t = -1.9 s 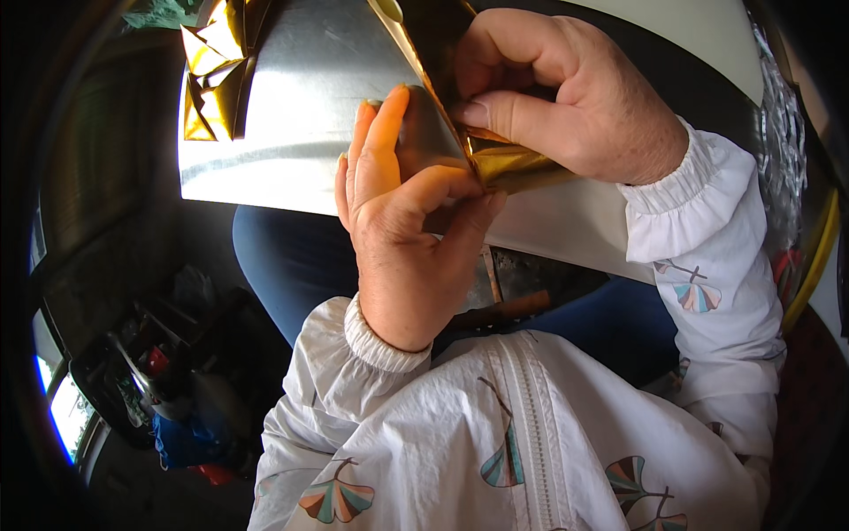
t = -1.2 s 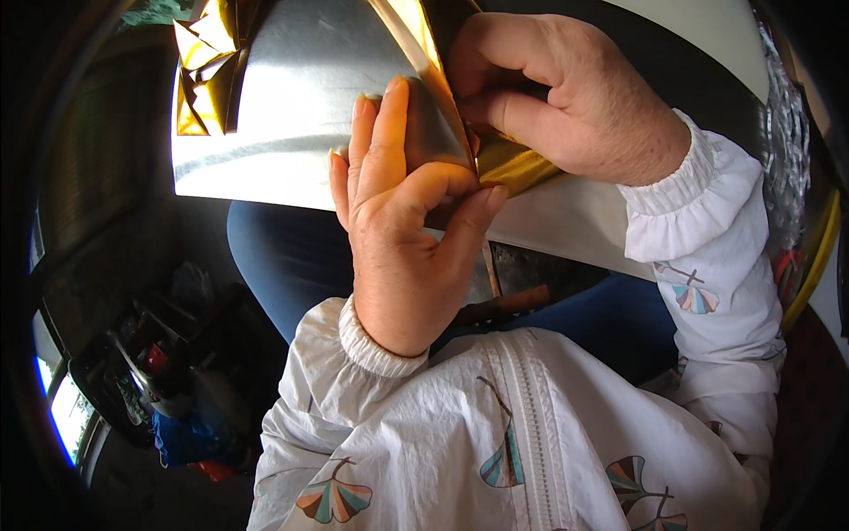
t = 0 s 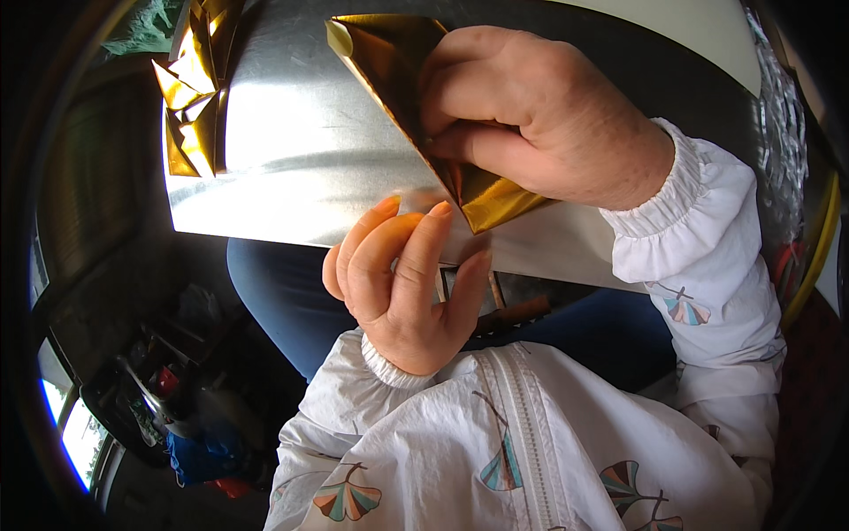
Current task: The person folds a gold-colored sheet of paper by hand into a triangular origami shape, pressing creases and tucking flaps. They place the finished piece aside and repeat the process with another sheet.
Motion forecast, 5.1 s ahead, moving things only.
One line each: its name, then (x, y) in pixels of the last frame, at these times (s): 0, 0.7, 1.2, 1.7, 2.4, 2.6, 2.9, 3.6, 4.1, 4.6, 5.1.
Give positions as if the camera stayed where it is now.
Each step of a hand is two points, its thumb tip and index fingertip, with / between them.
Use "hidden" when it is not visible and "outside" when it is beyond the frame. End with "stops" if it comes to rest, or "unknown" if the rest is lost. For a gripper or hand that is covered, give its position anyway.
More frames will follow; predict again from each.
gold foil paper sheet: (409, 100) (402, 101) (435, 121) (417, 123) (420, 123) (419, 124) (422, 124) (418, 131) (460, 115) (457, 96) (470, 101)
left hand: (483, 253)/(448, 205) (510, 269)/(487, 218) (557, 296)/(508, 214) (555, 296)/(504, 211) (558, 293)/(505, 209) (558, 291)/(505, 209) (560, 287)/(506, 207) (524, 301)/(493, 231) (477, 302)/(492, 231) (416, 296)/(456, 233) (418, 312)/(412, 222)
right hand: (459, 127)/(435, 123) (450, 134)/(425, 134) (503, 81)/(471, 74) (580, 258)/(571, 241) (573, 245)/(543, 209) (574, 244)/(546, 203) (574, 246)/(549, 202) (538, 252)/(525, 193) (559, 283)/(564, 214) (487, 269)/(472, 194) (474, 261)/(460, 186)

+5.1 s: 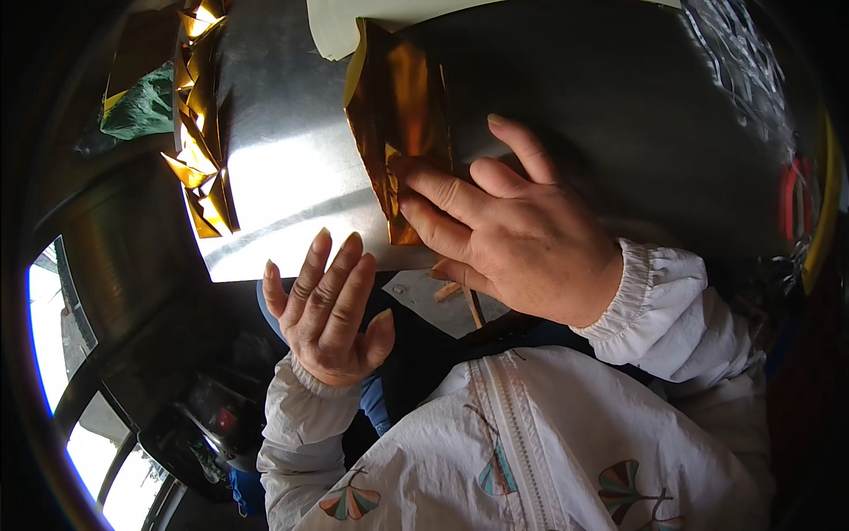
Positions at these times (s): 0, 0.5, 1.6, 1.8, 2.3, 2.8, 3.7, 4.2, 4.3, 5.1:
gold foil paper sheet: (401, 130) (441, 149) (460, 153) (463, 160) (442, 151) (441, 141) (449, 133) (448, 131) stops
left hand: (393, 315)/(367, 241) (450, 253)/(421, 174) (452, 259)/(461, 188) (456, 242)/(458, 192) (440, 227)/(397, 164) (438, 193)/(365, 118) (434, 166)/(379, 94) (429, 168)/(386, 89) (426, 169)/(387, 88) (415, 166)/(391, 90)
right hand: (445, 264)/(410, 203) (483, 271)/(439, 238) (524, 257)/(476, 201) (517, 241)/(491, 210) (490, 209)/(501, 203) (495, 193)/(508, 202) (473, 182)/(500, 201) (474, 177)/(501, 201) (474, 177)/(504, 201) (455, 165)/(490, 181)

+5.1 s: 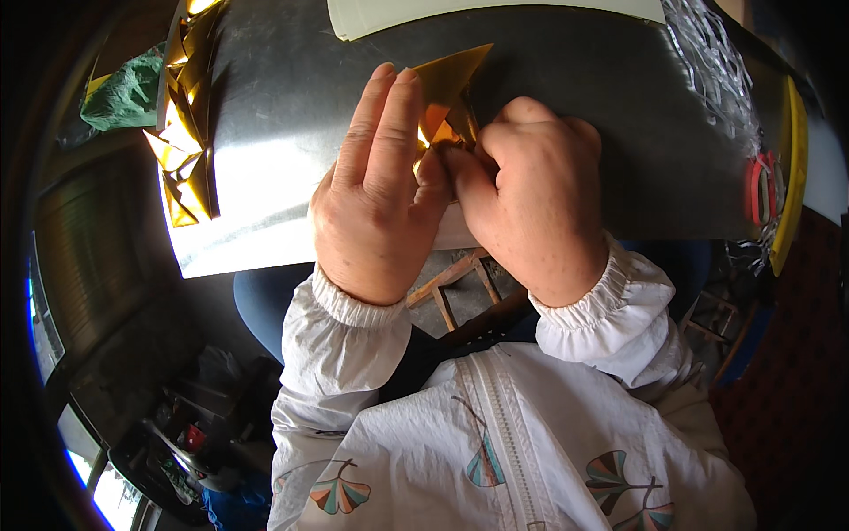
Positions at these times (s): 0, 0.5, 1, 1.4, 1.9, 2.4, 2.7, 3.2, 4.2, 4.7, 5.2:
left hand: (416, 151)/(410, 70) (437, 195)/(406, 105) (432, 194)/(397, 107) (418, 197)/(399, 111) (474, 248)/(442, 162) (478, 259)/(433, 159) (427, 219)/(420, 149) (386, 120)/(403, 62) (396, 127)/(406, 62) (444, 174)/(410, 52) (436, 139)/(413, 38)
right hand: (457, 150)/(490, 167) (444, 151)/(476, 161) (471, 163)/(493, 169) (473, 154)/(496, 166) (475, 169)/(490, 160) (488, 187)/(496, 171) (482, 178)/(496, 172) (483, 172)/(496, 172) (480, 160)/(493, 169) stops

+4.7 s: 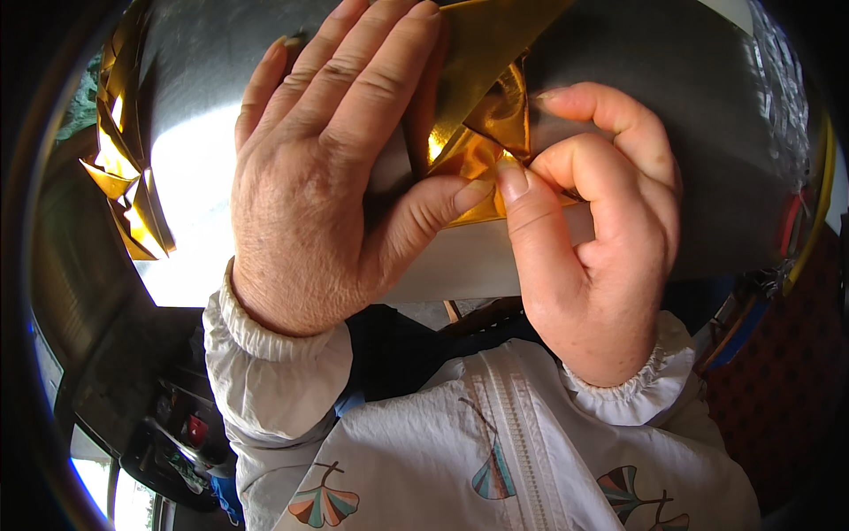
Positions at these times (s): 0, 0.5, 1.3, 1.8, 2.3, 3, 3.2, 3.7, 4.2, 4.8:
gold foil paper sheet: (480, 113) (486, 112) (486, 118) (480, 121) (489, 161) (499, 215) (501, 216) (503, 209) (503, 203) (501, 218)
left hand: (468, 192)/(420, 4) (456, 136)/outside (452, 118)/outside (438, 151)/(405, 15) unknown
right hand: (522, 171)/(539, 184) (523, 168)/(540, 178) (541, 182)/(561, 186) (629, 179)/(629, 181) (530, 270)/(515, 237) (527, 327)/(527, 292) (509, 303)/(480, 282) (499, 277)/(461, 258) (514, 271)/(474, 254) (529, 270)/(501, 262)

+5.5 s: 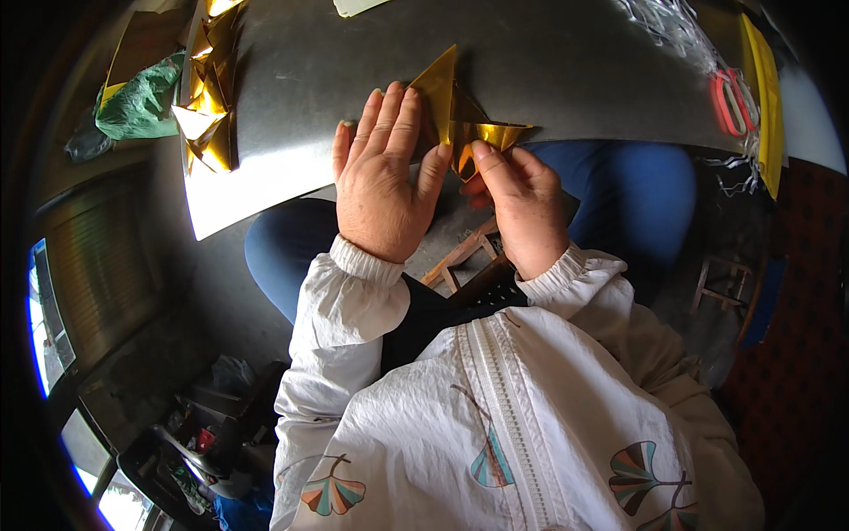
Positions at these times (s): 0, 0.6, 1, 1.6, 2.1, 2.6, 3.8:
gold foil paper sheet: (458, 117) (453, 145) (451, 149) (446, 155) (447, 156) (448, 161) (443, 166)
left hand: (440, 145)/(410, 91) (442, 176)/(459, 189) (446, 183)/(458, 199) (445, 188)/(454, 203) (462, 197)/(469, 209) (466, 199)/(472, 216) (465, 202)/(472, 222)
right hand: (477, 141)/(468, 162) (479, 169)/(471, 193) (476, 174)/(468, 191) (483, 175)/(472, 178) (483, 171)/(472, 175) (497, 176)/(480, 178) (490, 171)/(481, 189)

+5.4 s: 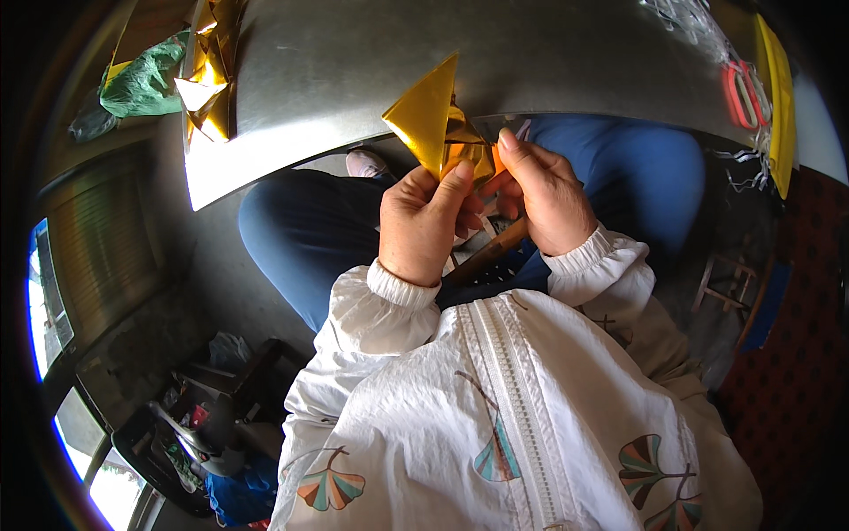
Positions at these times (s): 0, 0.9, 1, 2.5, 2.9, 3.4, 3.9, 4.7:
gold foil paper sheet: (446, 130) (455, 135) (454, 128) (416, 68) (437, 66) (404, 68) (421, 72) (411, 69)
left hand: (465, 162)/(474, 176) (449, 143)/(459, 157) (439, 135)/(450, 152) (368, 77)/(374, 97) (440, 101)/(407, 50) (499, 145)/(451, 63) (451, 124)/(420, 64) (492, 150)/(455, 82)
right hand: (509, 130)/(486, 164) (485, 153)/(474, 164) (484, 146)/(471, 158) (481, 26)/(468, 48) (465, 26)/(476, 46) (444, 29)/(467, 37) stops

